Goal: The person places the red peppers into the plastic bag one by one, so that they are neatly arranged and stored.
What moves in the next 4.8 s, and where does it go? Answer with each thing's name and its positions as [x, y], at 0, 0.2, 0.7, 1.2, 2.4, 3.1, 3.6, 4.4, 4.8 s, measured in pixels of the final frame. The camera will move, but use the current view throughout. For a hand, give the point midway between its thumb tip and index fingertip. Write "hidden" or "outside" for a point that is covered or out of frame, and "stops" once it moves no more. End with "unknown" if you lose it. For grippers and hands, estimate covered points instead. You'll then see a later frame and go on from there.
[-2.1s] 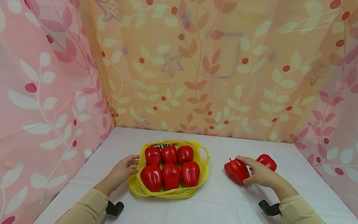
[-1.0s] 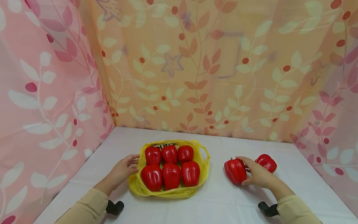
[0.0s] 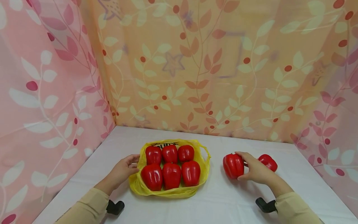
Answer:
red bell pepper: [233, 166] [231, 162] [219, 154] [205, 149] [174, 148] [168, 149] [166, 149] [163, 151] [160, 153]
right hand: [236, 166] [234, 163] [221, 155] [207, 149] [173, 148] [167, 148] [165, 149] [160, 151] [158, 152]

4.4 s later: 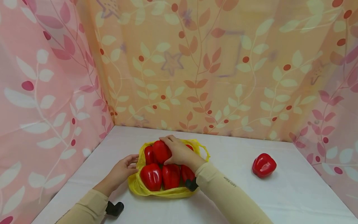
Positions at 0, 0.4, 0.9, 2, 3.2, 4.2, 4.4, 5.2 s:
right hand: [160, 151] [157, 152] [159, 150] [175, 147] [213, 140] [249, 148] [254, 151] [269, 159]

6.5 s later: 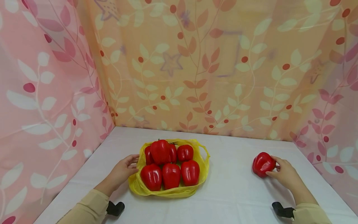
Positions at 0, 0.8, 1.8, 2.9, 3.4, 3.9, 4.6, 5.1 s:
red bell pepper: [263, 164] [262, 163] [261, 163] [243, 148] [223, 140] [203, 137] [190, 142] [184, 145]
right hand: [269, 166] [266, 166] [265, 165] [246, 150] [225, 142] [205, 138] [191, 143] [186, 146]

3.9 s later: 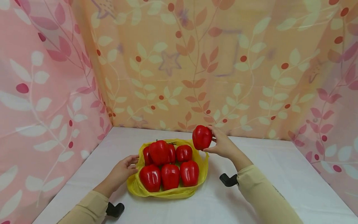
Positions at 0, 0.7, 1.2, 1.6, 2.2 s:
red bell pepper: [202, 138] [189, 143] [183, 147] [180, 150] [179, 151]
right hand: [204, 138] [190, 144] [185, 146] [182, 150] [180, 151]

